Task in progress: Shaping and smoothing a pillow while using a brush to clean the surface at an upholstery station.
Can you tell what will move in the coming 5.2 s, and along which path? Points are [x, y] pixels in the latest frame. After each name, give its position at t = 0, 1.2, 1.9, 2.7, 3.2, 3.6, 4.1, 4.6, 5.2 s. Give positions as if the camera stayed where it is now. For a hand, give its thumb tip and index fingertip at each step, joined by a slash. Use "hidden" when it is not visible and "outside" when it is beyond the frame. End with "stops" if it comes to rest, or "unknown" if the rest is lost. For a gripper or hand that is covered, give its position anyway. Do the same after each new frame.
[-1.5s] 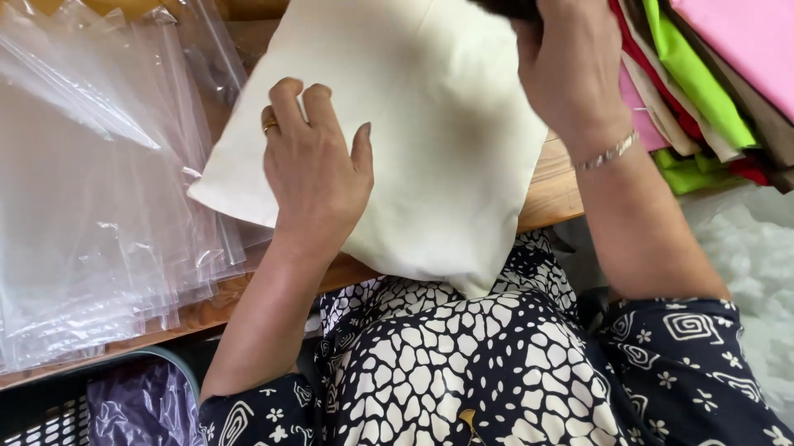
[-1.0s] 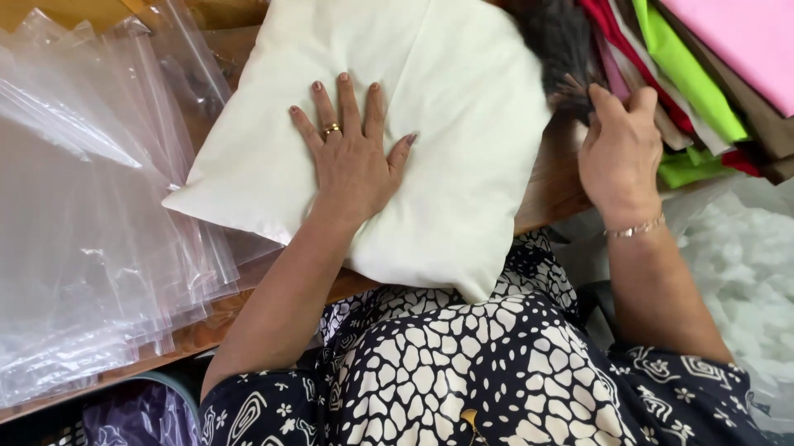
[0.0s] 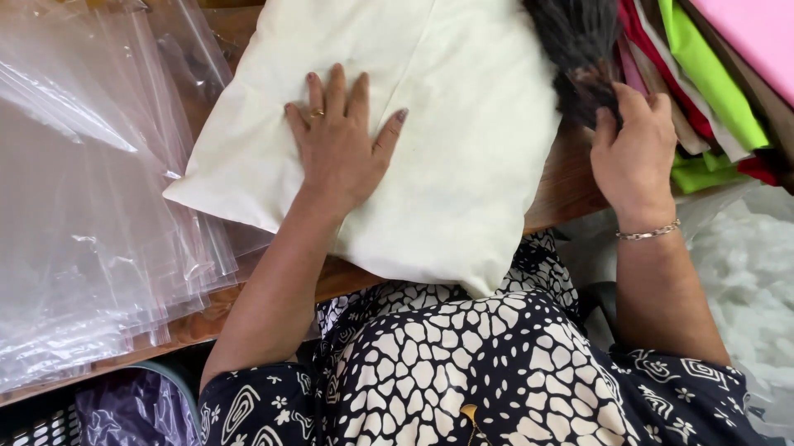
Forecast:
cream square pillow: [378, 124] [394, 109] [385, 104] [386, 109] [463, 145] [464, 150] [437, 143] [435, 133] [430, 133]
dark feather duster: [576, 43] [576, 48] [521, 5] [594, 36] stops
left hand: [397, 112]/[357, 69] [418, 125]/[385, 67] [418, 129]/[382, 78] [420, 132]/[366, 81] [447, 157]/[450, 132] [450, 91]/[423, 40] [427, 91]/[404, 45] [426, 90]/[399, 32] [425, 92]/[408, 39]
right hand: [603, 117]/[607, 88] [610, 125]/[605, 90] [569, 83]/[552, 46] [516, 114]/[557, 95] [619, 139]/[646, 142] [497, 148]/[507, 79] [422, 86]/[438, 33] [456, 37]/[470, 31] [447, 2]/[469, 8]

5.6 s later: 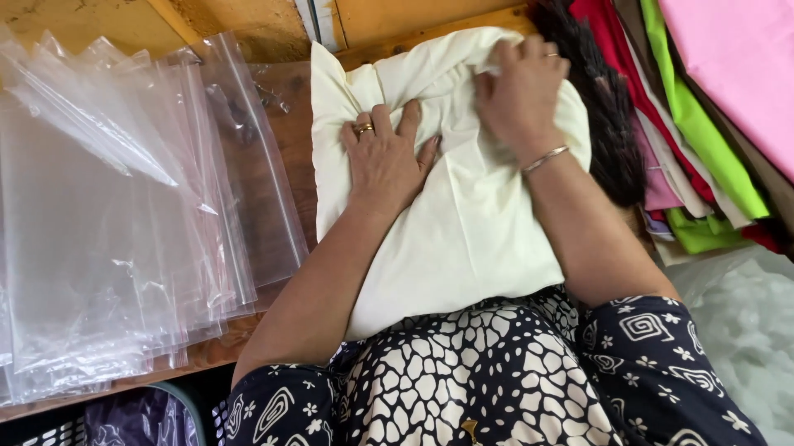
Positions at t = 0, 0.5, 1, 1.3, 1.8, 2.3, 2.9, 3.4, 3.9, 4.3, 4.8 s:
cream square pillow: [447, 180] [443, 189] [434, 168] [429, 188] [432, 169] [440, 157] [434, 161] [440, 186] [442, 166] [428, 175] [416, 167]
left hand: [435, 139]/[412, 104] [427, 128]/[399, 86] [396, 94]/[320, 64] [418, 130]/[384, 66] [436, 117]/[356, 70] [393, 96]/[328, 64] [386, 116]/[367, 90] [413, 151]/[390, 134] [423, 172]/[391, 137] [442, 127]/[426, 81] [437, 128]/[413, 74]
right hand: [474, 73]/[494, 56] [417, 135]/[444, 109] [465, 80]/[502, 52] [412, 138]/[442, 130] [460, 77]/[477, 76] [518, 38]/[546, 5] [497, 83]/[514, 52] [513, 151]/[497, 150] unknown

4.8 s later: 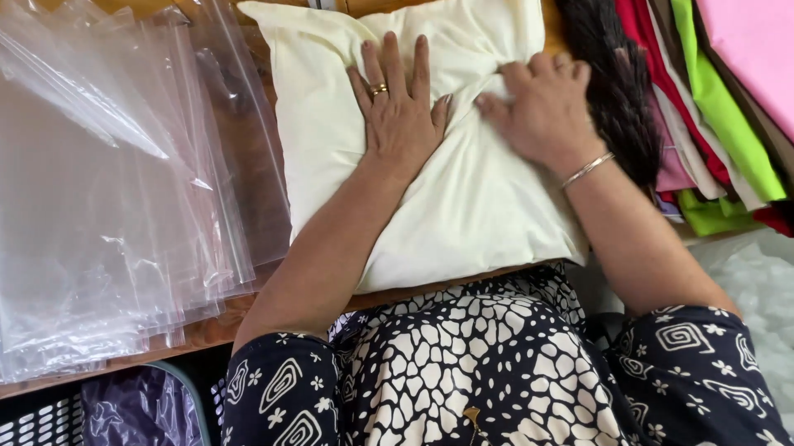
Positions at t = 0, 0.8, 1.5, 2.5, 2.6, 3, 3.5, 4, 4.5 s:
cream square pillow: [422, 142] [429, 143] [407, 142] [418, 141] [425, 138] [410, 157] [415, 144] [425, 141] [413, 138]
left hand: [445, 102]/[422, 41] [440, 100]/[423, 78] [429, 96]/[396, 47] [466, 123]/[449, 98] [463, 106]/[430, 73] [433, 134]/[408, 94] [452, 107]/[428, 53] [432, 105]/[419, 83] [487, 128]/[476, 97]
right hand: [477, 102]/[500, 85] [517, 38]/[533, 24] [449, 108]/[450, 106] [511, 53]/[538, 76] [533, 24]/[556, 62] [431, 136]/[446, 112] [470, 78]/[475, 58] [535, 70]/[559, 42] [491, 210]/[489, 159]

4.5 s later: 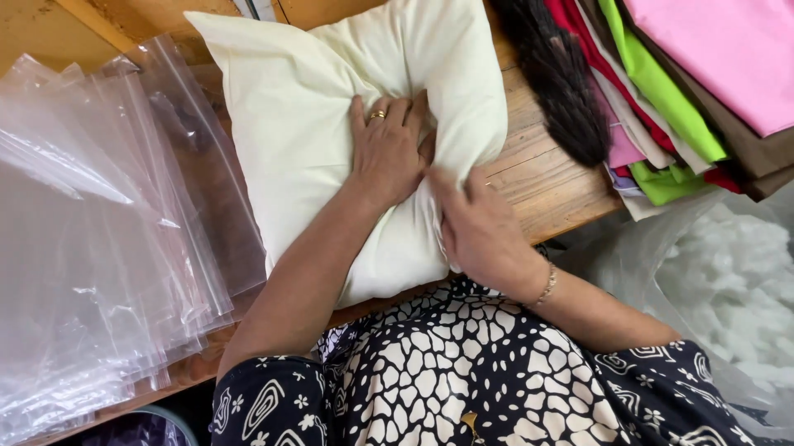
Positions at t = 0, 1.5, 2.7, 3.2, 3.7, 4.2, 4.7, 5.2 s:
cream square pillow: [366, 149] [371, 160] [387, 149] [394, 150] [377, 173] [397, 154] [440, 166] [400, 167]
left hand: [437, 129]/[422, 101] [392, 130]/[390, 107] [448, 136]/[400, 76] [428, 136]/[425, 108] [448, 143]/[405, 84] [389, 115]/[334, 53] [302, 83]/[289, 105] [367, 116]/[330, 84]
right hand: [452, 207]/[441, 158] [441, 107]/[447, 95] [427, 62]/[447, 35] outside [375, 122]/[409, 132] [472, 176]/[498, 92] [582, 63]/[562, 47] [420, 220]/[418, 153]

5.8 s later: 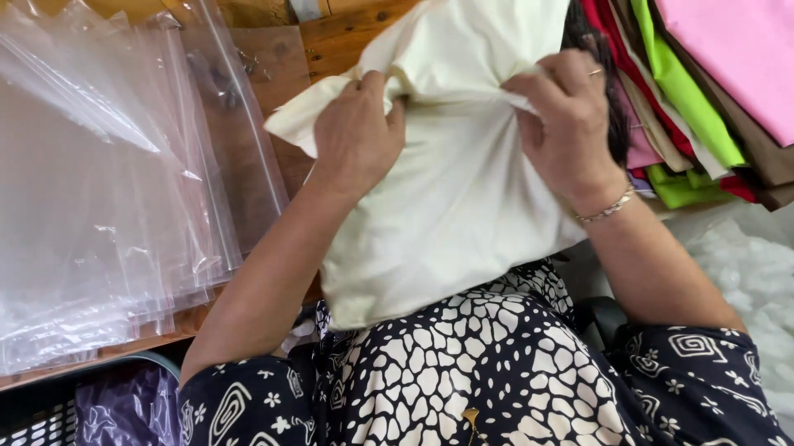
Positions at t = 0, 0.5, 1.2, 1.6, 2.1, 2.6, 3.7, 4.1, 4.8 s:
cream square pillow: [447, 155] [421, 155] [419, 150] [419, 150] [416, 157] [415, 141] [407, 160] [417, 155] [416, 163]
left hand: [396, 102]/[381, 86] [451, 72]/[420, 36] [453, 105]/[431, 42] [455, 110]/[432, 59] [449, 118]/[437, 63] [451, 98]/[389, 34] [428, 112]/[387, 50] [441, 106]/[410, 65] [422, 108]/[411, 77]
right hand: [529, 94]/[510, 85] [458, 154]/[477, 99] [471, 39]/[501, 11] [461, 41]/[475, 37] [425, 83]/[424, 70] [466, 16]/outside [411, 101]/[425, 80] [454, 62]/outside [430, 89]/[435, 68]

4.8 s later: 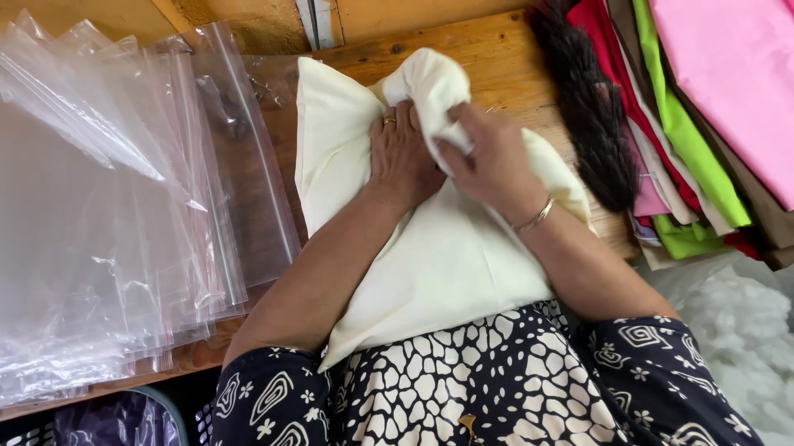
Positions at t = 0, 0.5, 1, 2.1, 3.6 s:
cream square pillow: [428, 204] [429, 188] [430, 189] [456, 182] [444, 183]
left hand: [435, 149]/[426, 118] [462, 139]/[427, 100] [434, 146]/[424, 129] [431, 156]/[395, 128] [438, 134]/[415, 84]
right hand: [448, 136]/[453, 117] [495, 74]/[532, 33] [498, 70]/[515, 41] [485, 90]/[468, 9] [473, 91]/[517, 46]

